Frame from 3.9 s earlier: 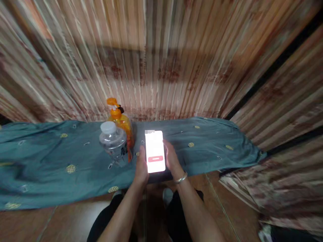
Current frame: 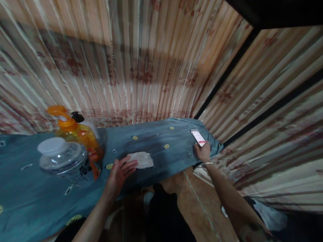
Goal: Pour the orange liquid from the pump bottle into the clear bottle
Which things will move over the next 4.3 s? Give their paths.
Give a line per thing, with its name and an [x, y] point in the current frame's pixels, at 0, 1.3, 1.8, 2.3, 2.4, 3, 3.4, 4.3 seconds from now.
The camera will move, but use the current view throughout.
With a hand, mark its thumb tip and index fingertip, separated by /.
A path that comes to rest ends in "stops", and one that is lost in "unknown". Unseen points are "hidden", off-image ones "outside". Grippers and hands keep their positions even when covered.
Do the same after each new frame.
smartphone: [198, 138] [191, 149] stops
large clear plastic bottle: [71, 165] [71, 165] [82, 162] stops
white bottle cap: [53, 146] [53, 146] [53, 146] [53, 146] [53, 146] hidden hidden [37, 152]
left hand: [118, 157]/[130, 158] [95, 174]/[31, 166] [93, 172]/[51, 164] [95, 170]/[56, 160] [97, 168]/[61, 156] [94, 164]/[67, 154] stops
right hand: [192, 143]/[201, 140] [96, 144]/[94, 130] [88, 130]/[90, 115] [85, 129]/[89, 121] [75, 133]/[82, 128] [46, 151]/[70, 143] [46, 152]/[66, 143] [56, 157]/[63, 143]

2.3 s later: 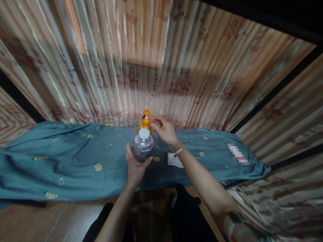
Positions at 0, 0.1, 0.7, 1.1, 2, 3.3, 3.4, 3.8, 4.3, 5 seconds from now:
white bottle cap: [144, 134] [144, 134] hidden hidden [142, 133] hidden hidden hidden [203, 171] [209, 164]
right hand: [150, 125]/[151, 120] [150, 126]/[151, 123] [135, 134]/[142, 132] [135, 135]/[141, 132] [140, 139]/[141, 131] unknown

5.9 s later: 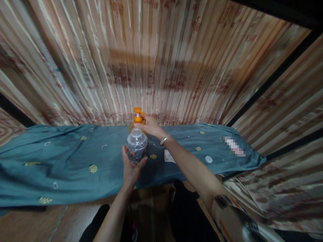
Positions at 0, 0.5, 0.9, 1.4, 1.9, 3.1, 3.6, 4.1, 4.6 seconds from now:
orange soap bottle: [137, 128] [151, 133] [159, 144] [159, 157] [162, 157] [164, 159] stops
orange pump head with tube: [138, 118] [154, 116] [164, 125] [174, 139] [176, 140] [173, 141] stops
left hand: [146, 156]/[126, 144] [143, 168]/[139, 169] [160, 166]/[154, 156] [165, 166]/[151, 151] [169, 166]/[160, 155] [172, 170]/[162, 158] stops
right hand: [134, 124]/[135, 118] [148, 122]/[149, 117] [158, 132]/[159, 127] [162, 148]/[162, 140] [162, 149]/[162, 144] [163, 148]/[168, 135] [167, 149]/[169, 141] [169, 147]/[168, 140] [169, 148]/[166, 139]

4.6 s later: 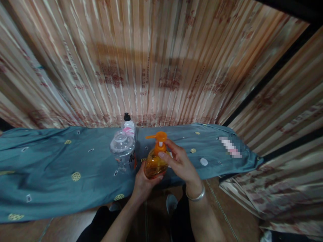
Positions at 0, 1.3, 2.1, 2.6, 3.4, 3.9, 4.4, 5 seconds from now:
orange soap bottle: [156, 163] hidden [158, 162] [158, 162] [157, 161] [158, 167] [168, 159] [179, 150]
orange pump head with tube: [160, 146] [244, 87] [188, 125] [181, 137] [182, 141] stops
right hand: [157, 154]/[155, 144] [245, 87]/[233, 90] [188, 129]/[184, 122] [178, 144]/[177, 141] [168, 161]/[166, 146] [152, 184]/[155, 166] unknown

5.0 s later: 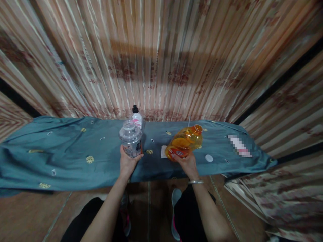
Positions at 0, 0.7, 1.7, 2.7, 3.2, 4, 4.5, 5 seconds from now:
large clear plastic bottle: [131, 141] [133, 141] [133, 146] [128, 157] [128, 146] [129, 148] [131, 147] [141, 147]
orange soap bottle: [183, 143] [168, 142] [156, 139] [154, 140] [154, 140] [154, 140] [159, 138] [179, 138]
left hand: [142, 153]/[125, 144] [143, 156]/[132, 150] [143, 162]/[132, 155] [134, 169]/[129, 162] [129, 167]/[122, 153] [117, 158]/[128, 150] [118, 157]/[127, 151] [127, 155]/[133, 152]
right hand: [171, 154]/[177, 147] [158, 154]/[165, 146] [149, 153]/[157, 145] [119, 184]/[139, 145] [116, 165]/[129, 144] [160, 148]/[176, 131] [157, 144]/[164, 135] [173, 144]/[184, 134]

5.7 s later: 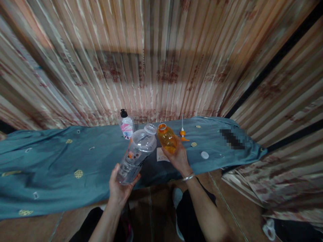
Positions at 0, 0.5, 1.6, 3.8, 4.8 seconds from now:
large clear plastic bottle: [137, 155] [137, 154] [137, 153] [125, 152] [126, 158]
left hand: [121, 164]/[126, 161] [121, 163]/[125, 160] [122, 164]/[126, 160] [106, 162]/[107, 156] [104, 167]/[108, 160]
right hand: [163, 147]/[170, 134] [162, 148]/[170, 134] [163, 148]/[170, 134] [161, 150]/[165, 129] [163, 151]/[168, 131]

